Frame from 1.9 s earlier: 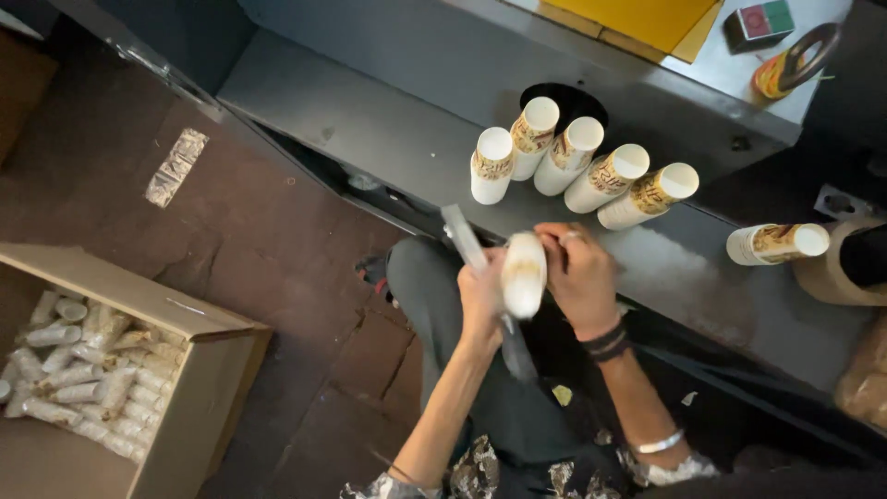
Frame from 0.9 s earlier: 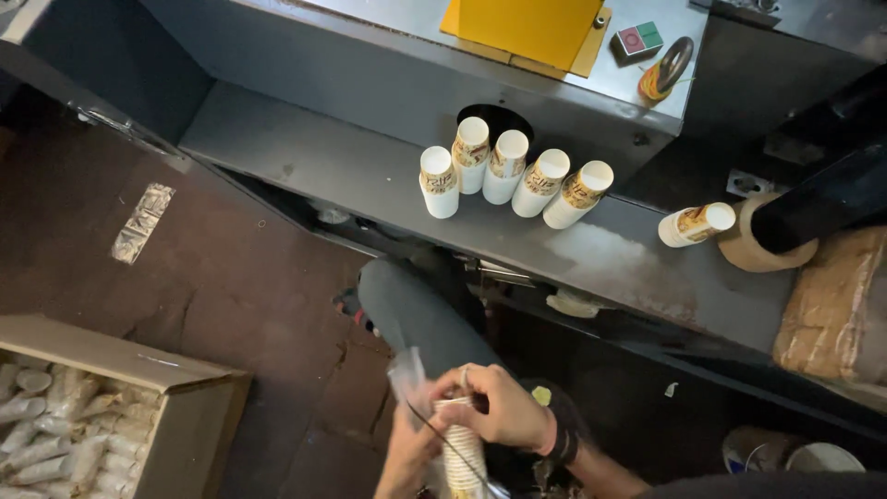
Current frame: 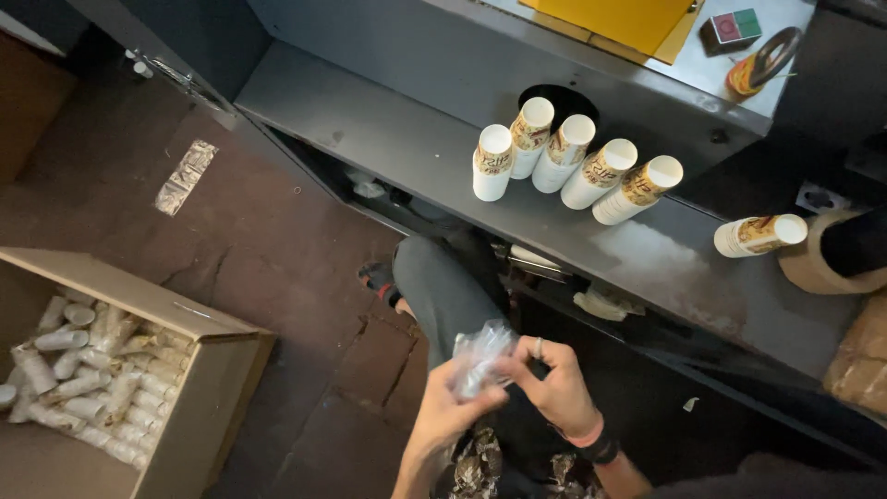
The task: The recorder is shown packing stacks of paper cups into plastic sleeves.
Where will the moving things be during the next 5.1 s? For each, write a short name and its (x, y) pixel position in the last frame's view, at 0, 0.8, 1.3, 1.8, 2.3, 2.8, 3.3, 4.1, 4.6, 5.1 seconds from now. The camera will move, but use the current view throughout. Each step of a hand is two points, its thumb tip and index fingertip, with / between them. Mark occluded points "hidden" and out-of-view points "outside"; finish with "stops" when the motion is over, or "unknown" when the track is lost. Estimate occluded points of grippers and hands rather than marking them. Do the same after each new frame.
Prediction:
bundle of clear plastic sleeves: (478, 367) (447, 375) (457, 399) (423, 173) (445, 204) (456, 202) (458, 206) (453, 393) (405, 393) (358, 380)
short stack of paper cups: (492, 164) (492, 164) (492, 164) (492, 164) (511, 212) (512, 198) (506, 196) (479, 435) (458, 449) hidden
left hand: (498, 391)/(485, 344) (478, 368)/(491, 366) (491, 399)/(493, 405) (472, 188)/(474, 195) (475, 196)/(472, 193) (486, 186)/(499, 181) (478, 201)/(472, 204) (481, 411)/(478, 384) (416, 394)/(419, 384) (377, 368)/(363, 345)
right hand: (498, 366)/(504, 375) (510, 343)/(497, 344) (496, 419)/(489, 412) (552, 225)/(541, 228) (539, 213)/(539, 212) (547, 200)/(545, 201) (529, 216)/(532, 213) (501, 385)/(492, 405) (469, 406)/(456, 372) (469, 372)/(457, 354)

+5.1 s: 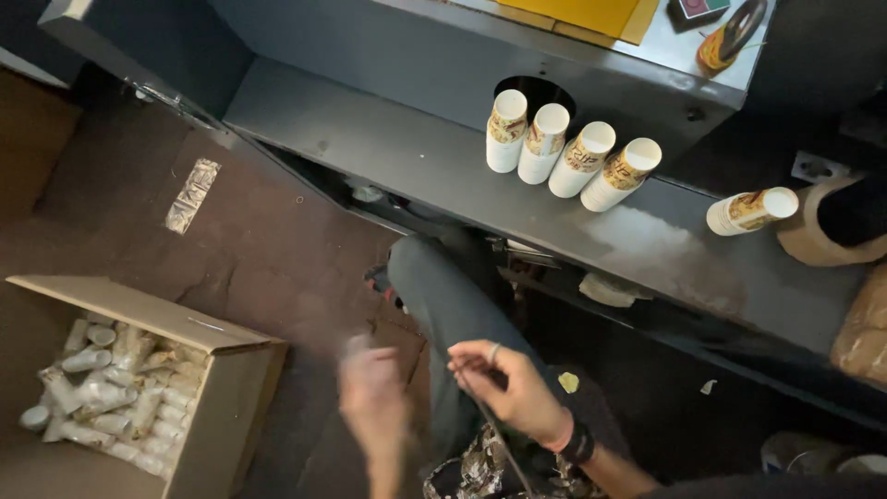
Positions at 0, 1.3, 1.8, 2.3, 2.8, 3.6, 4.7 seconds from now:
bundle of clear plastic sleeves: (363, 381) (471, 375) (492, 402) (554, 276) (525, 343) (282, 459) (480, 366)
short stack of paper cups: (621, 175) (621, 175) (621, 175) (611, 222) (510, 459) (212, 390) hidden
left hand: (381, 368)/(366, 346) (488, 372)/(499, 377) (549, 406)/(551, 407) (578, 231)/(581, 228) (554, 362)/(549, 363) (239, 439)/(251, 403) (474, 364)/(498, 379)
right hand: (469, 367)/(457, 351) (544, 333)/(533, 349) (568, 416)/(555, 407) (627, 215)/(625, 197) (544, 419)/(530, 424) (512, 352)/(502, 322) (505, 354)/(509, 360)

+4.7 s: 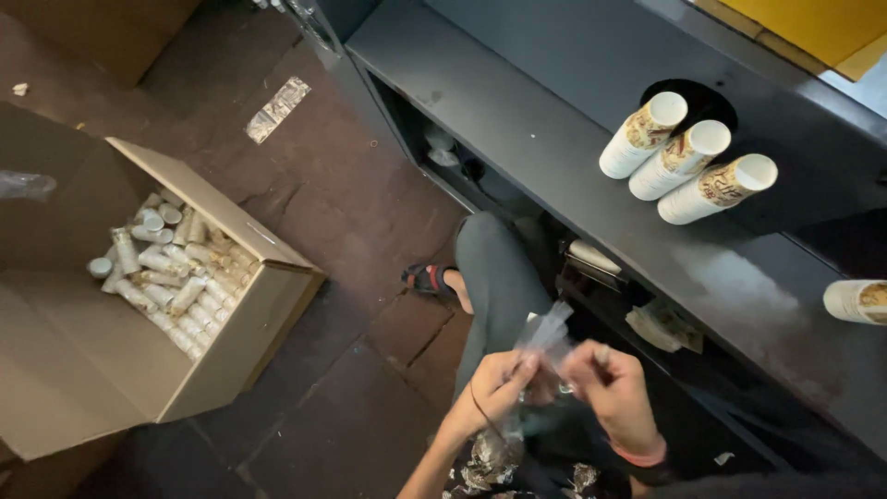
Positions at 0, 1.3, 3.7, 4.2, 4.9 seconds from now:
bundle of clear plastic sleeves: (538, 360) (581, 324) (617, 341) (613, 340) (582, 321)
left hand: (535, 356)/(550, 379) (623, 353)/(624, 359) (632, 313)/(645, 319) (631, 309)/(639, 316) (602, 302)/(633, 271)
right hand: (568, 359)/(568, 366) (670, 375)/(664, 376) outside unknown

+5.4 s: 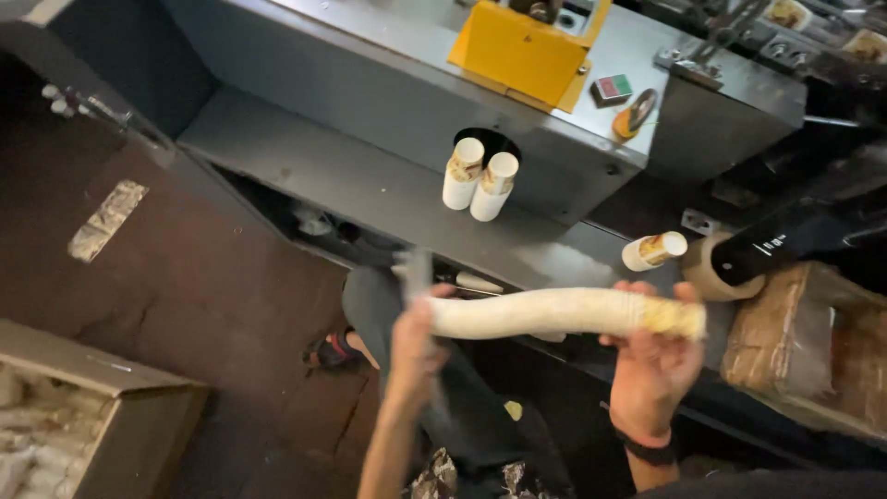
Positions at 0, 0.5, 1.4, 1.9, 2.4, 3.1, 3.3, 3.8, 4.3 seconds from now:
bundle of clear plastic sleeves: (421, 333) (481, 344) (461, 334) (461, 332) (461, 333) (465, 334) (462, 329) (464, 337) (465, 340)
long stack of paper cups: (565, 313) (610, 206) (556, 164) (597, 135) (633, 167) (561, 210) (563, 208) (653, 222) (695, 249)
left hand: (421, 306)/(447, 293) (482, 301)/(508, 297) (464, 302)/(479, 302) (465, 301)/(479, 302) (425, 295)/(477, 295) (464, 300)/(479, 296) (456, 297)/(479, 296) (448, 298)/(477, 296) (461, 302)/(479, 298)
right hand: (640, 329)/(677, 285) (520, 286)/(527, 260) (522, 203)/(550, 180) (538, 193)/(569, 169) (577, 216)/(618, 188) (552, 223)/(580, 186) (557, 217)/(586, 175) (620, 237)/(669, 210) (660, 254)/(702, 238)

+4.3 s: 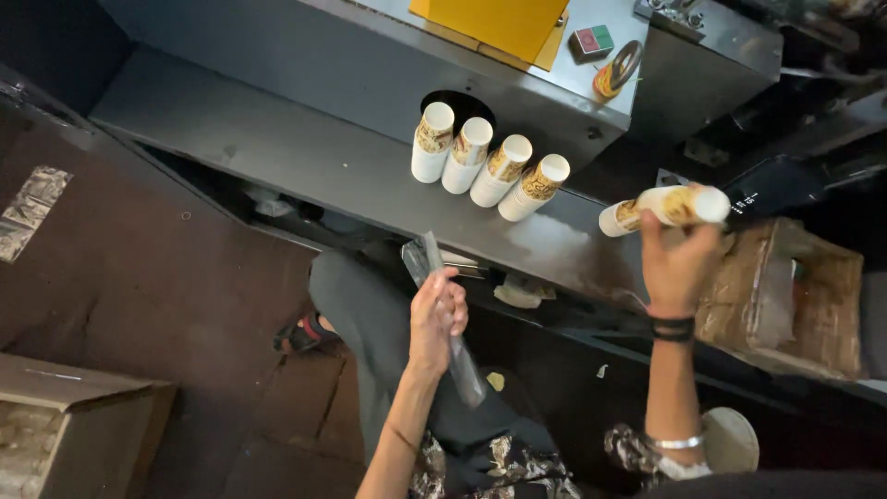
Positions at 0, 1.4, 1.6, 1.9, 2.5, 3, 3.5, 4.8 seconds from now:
bundle of clear plastic sleeves: (443, 319) (436, 308) (438, 315) (359, 294) (485, 343) (454, 333) stops
long stack of paper cups: hidden hidden hidden (460, 314) (623, 270) (602, 187) (593, 176) (603, 223)
left hand: (436, 279)/(454, 271) (458, 279)/(465, 273) (447, 279)/(462, 277) (368, 282)/(385, 224) (485, 299)/(511, 295) (471, 294)/(489, 292) (471, 294)/(484, 295) (471, 295)/(484, 297)

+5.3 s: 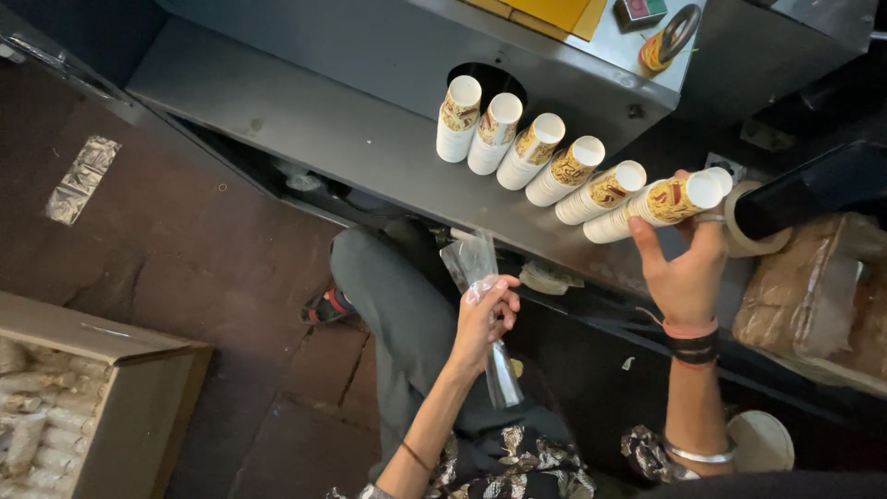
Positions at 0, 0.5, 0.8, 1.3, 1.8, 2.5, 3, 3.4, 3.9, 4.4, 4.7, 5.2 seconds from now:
bundle of clear plastic sleeves: (485, 319) (484, 319) (484, 318) (485, 321) (488, 320) (501, 320) (526, 335) (504, 325) (505, 322) (498, 340) (484, 332) (509, 382)
small stack of paper cups: (707, 184) (707, 184) (707, 184) (654, 243) stops
long stack of paper cups: (651, 208) (786, 185) (722, 206) (705, 233) (730, 226) (704, 225) (691, 224) stops
left hand: (501, 282)/(515, 284) (497, 280)/(514, 283) (498, 280)/(513, 282) (499, 281)/(515, 284) (463, 273)/(516, 275) (507, 291)/(510, 307) (530, 324)/(523, 335) (508, 324)/(500, 330) (487, 311)/(499, 318) (495, 315)/(500, 316) (507, 318)/(516, 322) (536, 407)/(530, 394)
right hand: (632, 223)/(676, 182) (715, 197)/(789, 169) (673, 227)/(706, 210) (658, 249)/(704, 212) (687, 241)/(739, 209) (657, 263)/(691, 257) (557, 331)/(590, 282) (526, 318)/(553, 268) (546, 311)/(543, 313) (531, 325)/(519, 322) (531, 311)/(515, 306) (539, 405)/(532, 401)

